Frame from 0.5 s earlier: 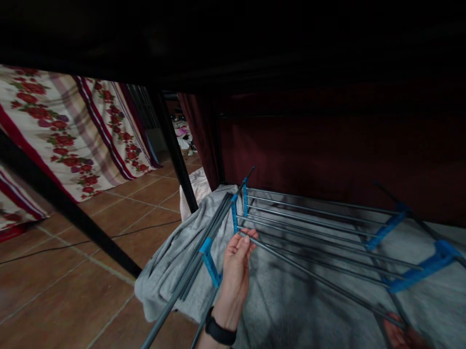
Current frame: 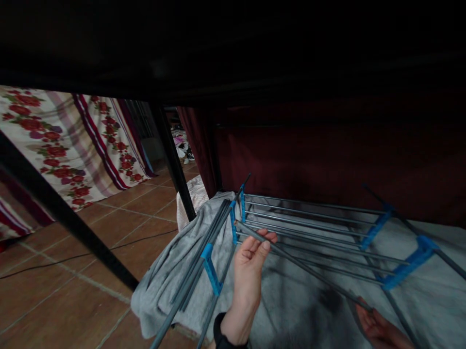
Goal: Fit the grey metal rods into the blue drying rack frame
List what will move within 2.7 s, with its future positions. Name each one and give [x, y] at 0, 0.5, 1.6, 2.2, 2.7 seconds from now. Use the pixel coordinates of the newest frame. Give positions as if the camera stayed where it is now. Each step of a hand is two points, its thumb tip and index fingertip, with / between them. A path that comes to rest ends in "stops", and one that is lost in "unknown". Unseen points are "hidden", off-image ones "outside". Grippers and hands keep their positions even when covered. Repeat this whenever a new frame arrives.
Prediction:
grey metal rod: [302, 266] [276, 247] [301, 222] [282, 261] [284, 266]
left hand: [269, 239]/[265, 233] [290, 248]/[284, 244] [282, 255]/[278, 245] [264, 267]/[278, 261] [261, 266]/[270, 265]

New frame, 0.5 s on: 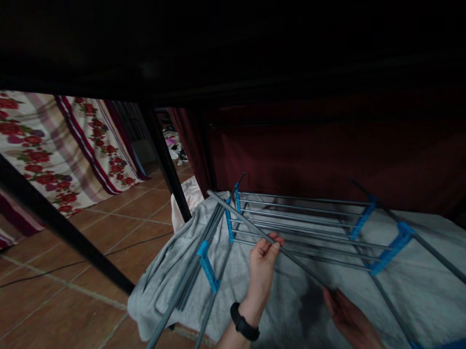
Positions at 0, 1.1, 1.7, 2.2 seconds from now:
grey metal rod: [271, 241] [294, 216] [277, 255] [279, 260]
left hand: [282, 241]/[277, 237] [276, 249]/[273, 239] [260, 262]/[274, 256] [258, 261]/[266, 260]
right hand: [333, 291]/[337, 288] [335, 279]/[334, 274] [353, 259]/[357, 257] [367, 260]/[365, 262]

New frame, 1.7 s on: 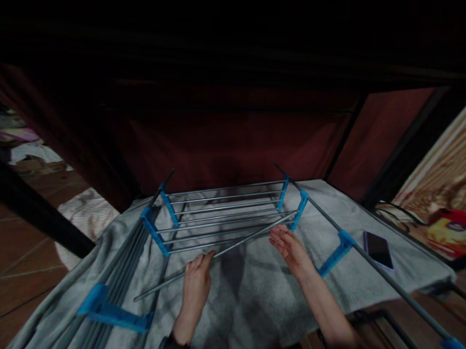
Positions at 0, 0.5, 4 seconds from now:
grey metal rod: [220, 253] [222, 257] [241, 253]
left hand: [202, 268]/[217, 255] [201, 268]/[211, 262] [155, 257]/[153, 257]
right hand: [277, 233]/[280, 228] [285, 230]/[286, 230] [300, 248]/[300, 242]

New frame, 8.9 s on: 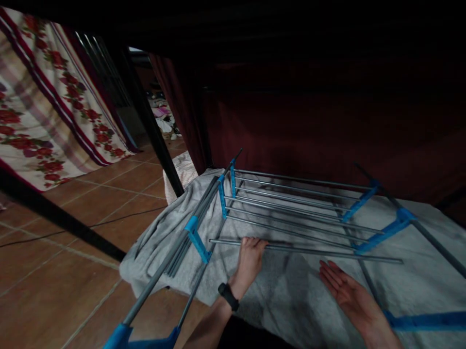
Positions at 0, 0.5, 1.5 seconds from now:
grey metal rod: [300, 250] [295, 258] [298, 262]
left hand: [257, 249]/[270, 246] [259, 254]/[269, 253] [251, 254]/[256, 257]
right hand: [334, 273]/[331, 265] [340, 275]/[340, 268] [348, 276]/[351, 275]

